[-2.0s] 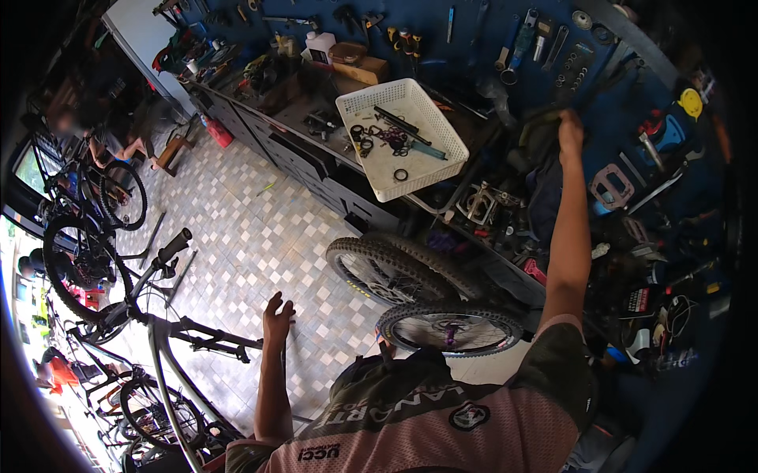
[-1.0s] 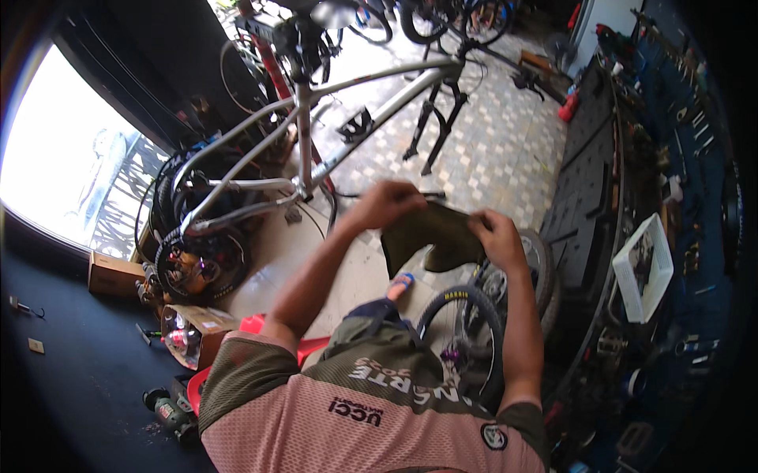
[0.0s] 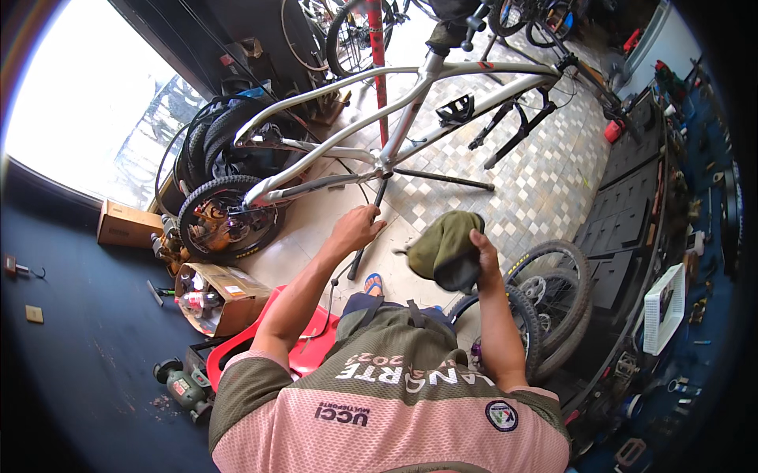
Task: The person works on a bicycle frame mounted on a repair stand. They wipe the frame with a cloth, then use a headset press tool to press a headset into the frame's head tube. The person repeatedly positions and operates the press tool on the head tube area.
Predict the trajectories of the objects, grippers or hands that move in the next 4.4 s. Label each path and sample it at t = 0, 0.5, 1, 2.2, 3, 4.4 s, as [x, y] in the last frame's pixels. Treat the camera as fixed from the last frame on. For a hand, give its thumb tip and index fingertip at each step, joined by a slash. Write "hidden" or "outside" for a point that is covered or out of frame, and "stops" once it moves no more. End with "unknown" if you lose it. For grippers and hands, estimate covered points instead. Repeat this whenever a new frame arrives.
olive green cloth: [448, 250] [398, 222] [386, 203] [404, 153] [382, 171] [397, 192]
left hand: [384, 222]/[377, 215] [347, 197]/[333, 187] [340, 198]/[330, 195] [353, 194]/[345, 189] [351, 188]/[347, 188] [341, 197]/[327, 188]
right hand: [471, 232]/[453, 223] [411, 204]/[415, 199] [386, 189]/[393, 172] [419, 172]/[402, 154] [390, 184]/[382, 171] [384, 212]/[395, 188]

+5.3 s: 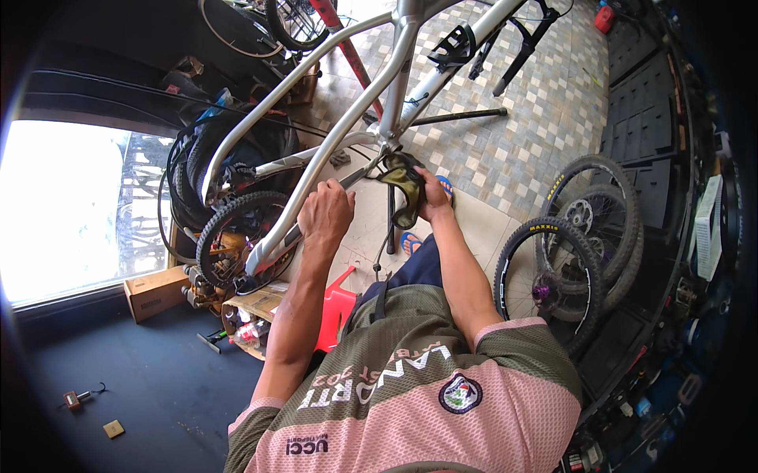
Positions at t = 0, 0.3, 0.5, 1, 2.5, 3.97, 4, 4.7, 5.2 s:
olive green cloth: [400, 184] [424, 187] [404, 164] [390, 178] [428, 172] [419, 142] [413, 147] [435, 167] [470, 162]
silver bicycle frame: [396, 92] [399, 91] [400, 89] [398, 93] [399, 89] [415, 84] [407, 87] [406, 77] [408, 74]
left hand: [352, 195]/[332, 195] [352, 196]/[333, 195] [353, 197]/[334, 195] [352, 194]/[335, 195] [352, 195]/[333, 195] [360, 197]/[340, 198] [362, 196]/[342, 197] [352, 189]/[350, 191] [362, 185]/[360, 181]
right hand: [416, 165]/[402, 166] [442, 176]/[429, 168] [413, 152]/[411, 144] [392, 155]/[382, 163] [422, 179]/[420, 149] [407, 164]/[413, 159] [406, 164]/[410, 159] [438, 153]/[433, 144] [467, 137]/[487, 139]

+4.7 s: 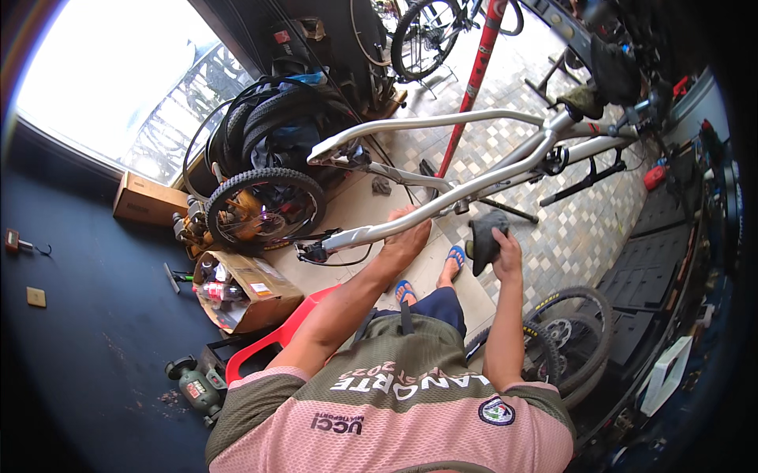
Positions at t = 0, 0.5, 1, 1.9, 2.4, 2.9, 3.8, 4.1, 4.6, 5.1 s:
olive green cloth: [486, 240] [522, 250] [498, 82] [468, 163] [465, 179] [476, 183] [457, 150] [462, 180] [468, 188] [443, 152]
silver bicycle frame: [509, 162] [513, 162] [508, 168] [504, 183] stops
left hand: [419, 222]/[416, 223] [427, 224]/[428, 219] [430, 225]/[427, 221] [437, 230]/[407, 229] [435, 227]/[409, 233] stops
right hand: [495, 230]/[492, 221] [531, 231]/[542, 239] [525, 15]/[498, 41] [467, 170]/[456, 172] [472, 191]/[459, 195] [460, 180]/[458, 188] [464, 164]/[448, 168] [453, 177]/[452, 176] [463, 197]/[455, 199] [446, 159]/[445, 145]

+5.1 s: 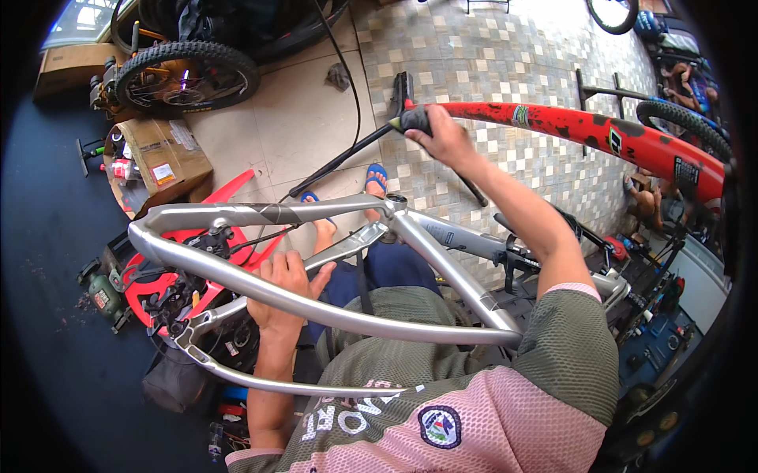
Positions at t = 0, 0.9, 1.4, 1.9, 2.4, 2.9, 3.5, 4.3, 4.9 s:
olive green cloth: [413, 121] [419, 141] [396, 158] [390, 179] [421, 201] [441, 177] [407, 203] [398, 194] [410, 195]
silver bicycle frame: [450, 268] [433, 255] [446, 265] stops
left hand: [329, 264]/[292, 270] [328, 259]/[304, 233] [331, 267]/[293, 266] stops
right hand: [410, 134]/[424, 111] [446, 154]/[451, 143] [402, 169]/[395, 153] [393, 195]/[389, 188] [397, 200]/[404, 192] [422, 167]/[427, 162] [408, 201]/[396, 203] [406, 191]/[392, 184] [382, 188]/[386, 183]

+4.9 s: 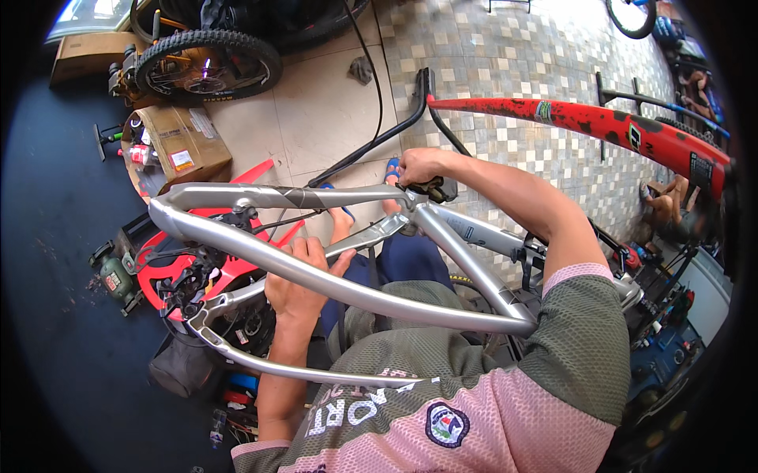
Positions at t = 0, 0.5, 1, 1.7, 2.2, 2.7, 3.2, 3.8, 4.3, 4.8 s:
olive green cloth: [431, 188] [417, 175] [426, 172] [437, 191] [418, 176] [407, 174] [432, 190] [251, 18] outside [424, 432]
silver bicycle frame: [468, 260] [471, 261] [464, 258] [465, 259] [465, 260] [469, 257] [465, 262] [457, 292] [520, 306] [486, 239]
left hand: [348, 255]/[311, 254] [349, 253]/[311, 254] [348, 255]/[310, 254] [348, 254]/[311, 253] [348, 254]/[311, 253] [347, 251]/[309, 253] [348, 254]/[310, 252] [355, 242]/[329, 232] [347, 250]/[334, 227] [343, 215]/[346, 181]
right hand: [404, 180]/[408, 175] [413, 193]/[416, 180] [438, 195]/[434, 188] [425, 193]/[425, 188] [437, 193]/[428, 182] [418, 180]/[409, 171] [420, 189]/[423, 185] outside outside [421, 442]/[427, 443]

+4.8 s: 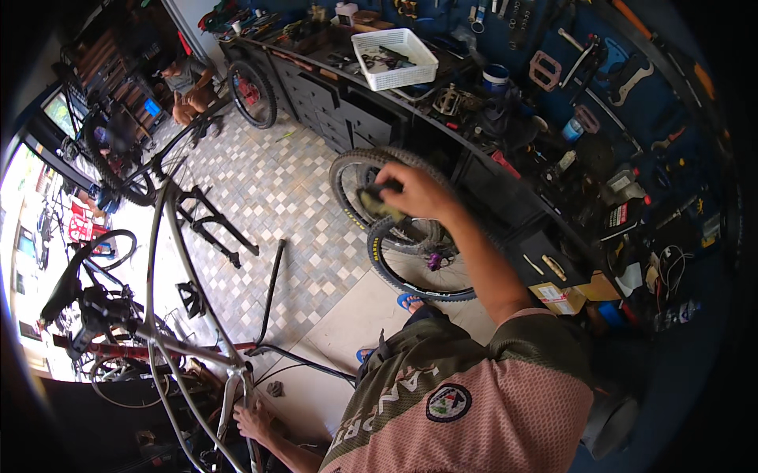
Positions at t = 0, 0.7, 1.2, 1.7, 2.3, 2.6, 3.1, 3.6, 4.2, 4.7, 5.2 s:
olive green cloth: [379, 199] [463, 126] [463, 126] [463, 126] [463, 126] [463, 126] hidden hidden hidden hidden hidden
left hand: [261, 404]/[239, 411] [287, 385]/[280, 392] [321, 425]/[320, 438] [321, 422]/[319, 433] [256, 407]/[253, 413] [197, 417]/[180, 421] [214, 416]/[214, 422] stops
right hand: [384, 194]/[381, 181] [476, 78]/[487, 69] [481, 79]/[494, 71] [482, 76]/[501, 70] [392, 105]/[397, 80] [298, 298]/[277, 284] [283, 366]/[262, 355] [277, 366]/[258, 354] [264, 366]/[257, 362] [258, 362]/[253, 359] [277, 365]/[260, 359]

